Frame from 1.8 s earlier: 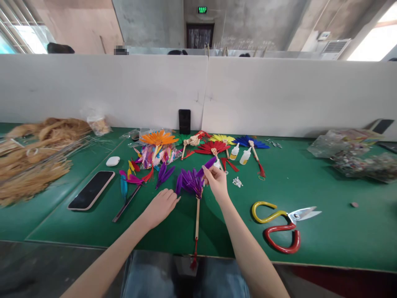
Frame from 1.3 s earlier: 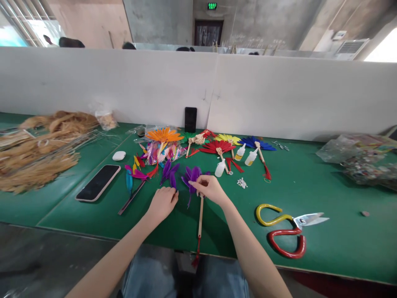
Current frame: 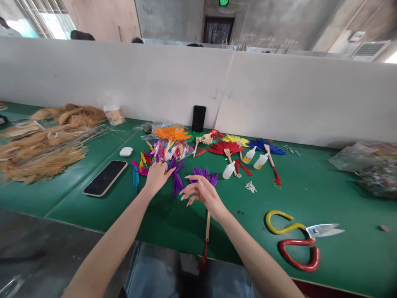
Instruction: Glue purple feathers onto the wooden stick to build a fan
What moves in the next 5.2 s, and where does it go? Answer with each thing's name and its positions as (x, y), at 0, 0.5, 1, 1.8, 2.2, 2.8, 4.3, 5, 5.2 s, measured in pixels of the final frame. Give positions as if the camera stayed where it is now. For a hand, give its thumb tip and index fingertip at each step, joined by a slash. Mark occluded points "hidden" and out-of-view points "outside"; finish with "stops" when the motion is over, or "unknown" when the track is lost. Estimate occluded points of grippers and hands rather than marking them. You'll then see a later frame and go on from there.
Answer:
purple feather: (179, 168) (179, 168) (179, 156) (209, 164) (222, 162) (204, 167) (206, 165) (201, 168) (197, 169)
purple feather: (171, 165) (172, 165) (168, 152) (160, 153) (162, 152) hidden (176, 175) hidden hidden
purple feather: hidden hidden (173, 155) (201, 159) (208, 158) (193, 166) (184, 176) hidden hidden
left hand: (174, 170)/(167, 173) (172, 169)/(169, 174) (170, 160)/(166, 166) (171, 156)/(170, 162) (173, 156)/(169, 163) (191, 174)/(187, 180) (171, 164)/(171, 163) (177, 182)/(181, 172) (195, 185)/(196, 193)

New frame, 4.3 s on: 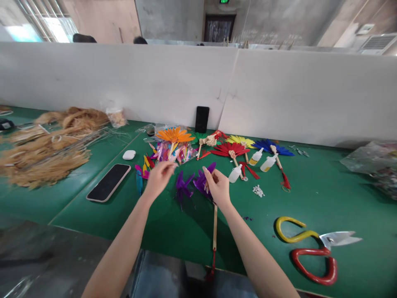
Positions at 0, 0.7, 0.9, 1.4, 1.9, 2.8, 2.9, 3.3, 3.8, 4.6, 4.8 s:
purple feather: (210, 169) (206, 173) (201, 173) (173, 163) (179, 164) stops
left hand: (174, 169)/(174, 168) (180, 188)/(185, 176) (200, 190)/(201, 199) (188, 169)/(189, 174) (190, 172)/(192, 174) (187, 169)/(188, 179) stops
right hand: (204, 171)/(209, 184) (200, 174)/(207, 186) (196, 177)/(204, 186) (196, 177)/(191, 180) (190, 186)/(186, 188) (191, 191)/(187, 193) (191, 190)/(187, 193) (191, 190)/(186, 192) (191, 189)/(188, 193) (194, 189)/(192, 194) (194, 190)/(192, 196)

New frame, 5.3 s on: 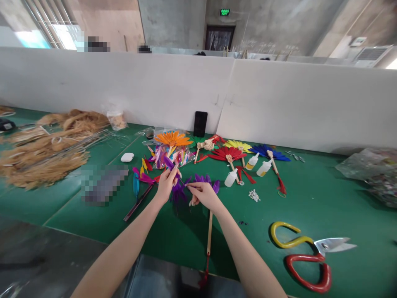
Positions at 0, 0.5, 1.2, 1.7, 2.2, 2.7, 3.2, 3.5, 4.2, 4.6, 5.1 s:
purple feather: (170, 164) (170, 164) (181, 166) (182, 166) (182, 167) (181, 169) (180, 167) (179, 167) (179, 167) (181, 168) (184, 171)
left hand: (178, 167)/(180, 177) (179, 168)/(180, 177) (192, 180)/(188, 183) (191, 181)/(191, 182) (191, 181)/(190, 181) (191, 178)/(191, 180) (190, 177)/(191, 178) (191, 178)/(193, 177) (190, 177)/(193, 177) (191, 180)/(195, 179) (192, 183)/(196, 182)
right hand: (188, 187)/(184, 187) (185, 190)/(180, 189) (187, 192)/(184, 193) (189, 192)/(185, 195) (190, 192)/(184, 193) (190, 192)/(185, 193) (189, 189)/(184, 192) (189, 190)/(185, 192) (189, 191)/(185, 192) (189, 194)/(185, 197) (190, 198)/(189, 204)

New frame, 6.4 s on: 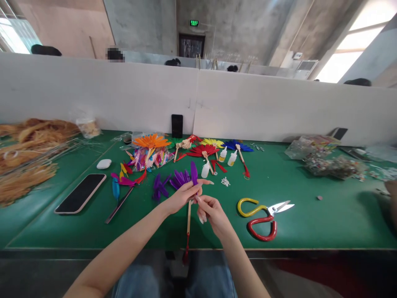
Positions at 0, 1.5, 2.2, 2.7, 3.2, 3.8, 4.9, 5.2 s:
purple feather: (194, 173) (182, 175) (188, 184) (190, 182) (186, 176) (185, 174) (130, 162) (117, 175)
left hand: (201, 184)/(210, 184) (196, 188)/(193, 195) (198, 193)/(190, 201) (197, 194)/(190, 200) (196, 190)/(189, 197) (195, 186)/(189, 194) (143, 173)/(143, 180) (129, 186)/(130, 192)
right hand: (199, 198)/(195, 205) (199, 199)/(194, 196) (197, 201)/(195, 202) (196, 202)/(194, 204) (197, 202)/(199, 210) (195, 203)/(196, 206) (176, 199)/(176, 209) (172, 191)/(172, 203)

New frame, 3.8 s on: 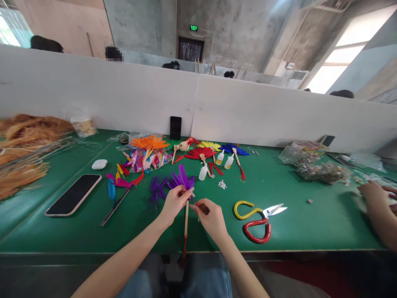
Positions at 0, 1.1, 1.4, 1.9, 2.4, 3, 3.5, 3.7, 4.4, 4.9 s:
purple feather: (184, 176) (129, 163) (114, 176) (132, 188) (140, 190) (140, 191) (141, 191) (141, 190) (144, 187) (173, 197)
left hand: (194, 189)/(187, 197) (142, 174)/(142, 181) (127, 188)/(128, 194) (141, 201)/(142, 207) (150, 202)/(149, 206) (149, 203)/(149, 205) (150, 203)/(149, 207) (151, 204)/(148, 208) (148, 204)/(145, 210) (172, 209)/(163, 210)
right hand: (193, 205)/(194, 209) (175, 201)/(175, 211) (171, 193)/(171, 205) (214, 196)/(216, 209) (218, 202)/(217, 208) (219, 194)/(219, 207) (222, 191)/(214, 198) (224, 190)/(214, 197) (225, 193)/(214, 205) (231, 197)/(213, 202)

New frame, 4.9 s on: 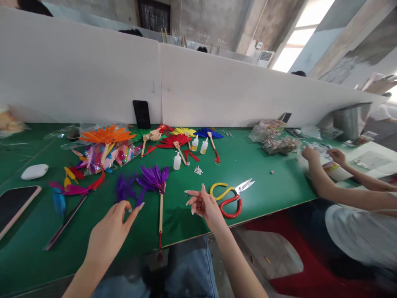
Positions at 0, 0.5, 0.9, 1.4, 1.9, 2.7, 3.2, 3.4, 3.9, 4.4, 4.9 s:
purple feather: (141, 198) (141, 200) (141, 200) (141, 200) (141, 200) (141, 200) (141, 200) (139, 201) (135, 203) (130, 189) (153, 157)
left hand: (141, 211)/(131, 215) (195, 193)/(202, 188) (197, 188)/(204, 183) (189, 182)/(203, 180) (191, 187)/(194, 179) (186, 186)/(188, 182) (172, 186)/(174, 182) (162, 188)/(164, 183) (139, 209)/(131, 215) (130, 200)/(125, 206) (161, 163)/(155, 166)
right hand: (203, 186)/(187, 193) (201, 188)/(196, 210) (203, 184)/(197, 206) (200, 184)/(194, 199) (196, 188)/(189, 195) (197, 187)/(204, 202) (190, 192)/(197, 198) (194, 188)/(197, 194) (187, 202)/(188, 209) (186, 208)/(186, 222) (171, 211)/(173, 219)

